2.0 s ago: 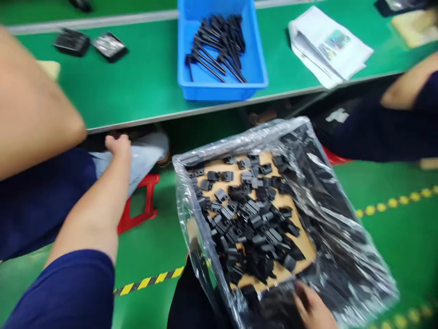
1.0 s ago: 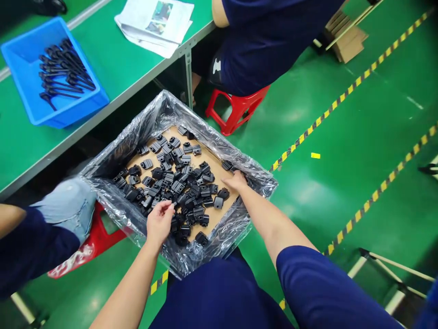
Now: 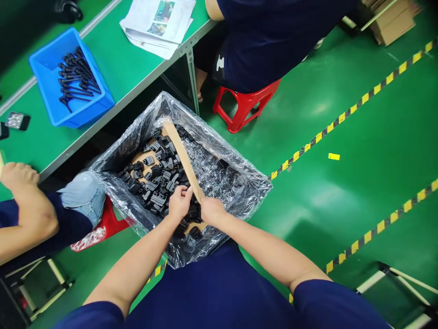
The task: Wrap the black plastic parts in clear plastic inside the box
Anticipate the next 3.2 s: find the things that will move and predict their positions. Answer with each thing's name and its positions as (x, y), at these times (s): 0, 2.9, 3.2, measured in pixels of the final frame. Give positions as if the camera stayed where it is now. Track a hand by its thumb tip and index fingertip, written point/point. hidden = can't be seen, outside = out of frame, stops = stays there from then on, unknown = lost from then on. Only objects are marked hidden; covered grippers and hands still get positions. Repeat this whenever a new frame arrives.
brown cardboard sheet: (179, 169) (159, 204) (150, 201)
left hand: (191, 189)/(189, 189) (167, 220)/(172, 220) (165, 228)/(169, 232)
right hand: (202, 209)/(201, 207) (206, 163)/(214, 163) (204, 165)/(212, 164)

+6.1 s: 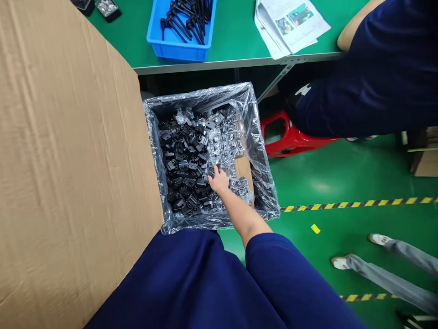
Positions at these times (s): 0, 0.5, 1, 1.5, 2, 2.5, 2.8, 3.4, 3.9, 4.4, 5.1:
brown cardboard sheet: hidden hidden (56, 234) (63, 247) (50, 319) (85, 301) (76, 259) (121, 232) (133, 259) (191, 283) (229, 250)
right hand: (211, 173)/(217, 165) (228, 176)/(231, 173) (209, 190)/(209, 186) (117, 239)/(127, 231) unknown

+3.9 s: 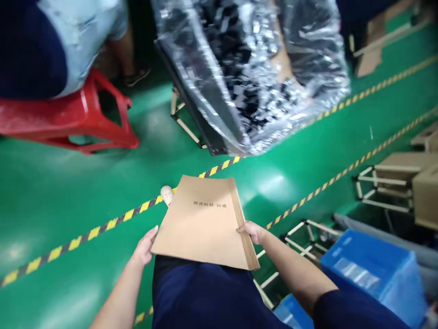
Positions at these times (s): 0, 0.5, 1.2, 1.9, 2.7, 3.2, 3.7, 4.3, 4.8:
brown cardboard sheet: (205, 222) (273, 213) (282, 172) (244, 130) (230, 125) (225, 123) hidden hidden hidden
left hand: (162, 227)/(164, 227) (243, 226)/(237, 220) (224, 217)/(218, 206) (220, 207)/(214, 199) unknown
right hand: (236, 232)/(232, 228) (283, 238)/(277, 235) (268, 192)/(266, 189) (234, 144)/(235, 140) (219, 145)/(220, 143) (218, 150)/(219, 151) (280, 187)/(277, 186) (320, 97)/(316, 88) (317, 70)/(314, 75)

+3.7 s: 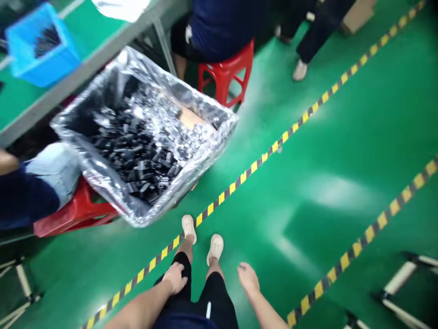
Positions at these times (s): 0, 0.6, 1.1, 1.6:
left hand: (186, 279)/(186, 270) (115, 239)/(122, 235) (127, 195)/(134, 196) (131, 150)/(141, 153)
right hand: (223, 237)/(225, 234) (185, 153)/(185, 144) (188, 127)/(192, 128) (149, 152)/(153, 156)

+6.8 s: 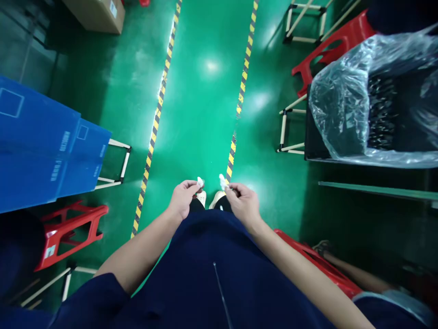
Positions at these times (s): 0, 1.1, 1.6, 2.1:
small white crumpled scrap: (200, 183) (158, 111) (129, 110) (148, 158)
left hand: (205, 183)/(199, 184) (158, 107)/(155, 112) (130, 107)/(129, 110) (148, 155)/(145, 158)

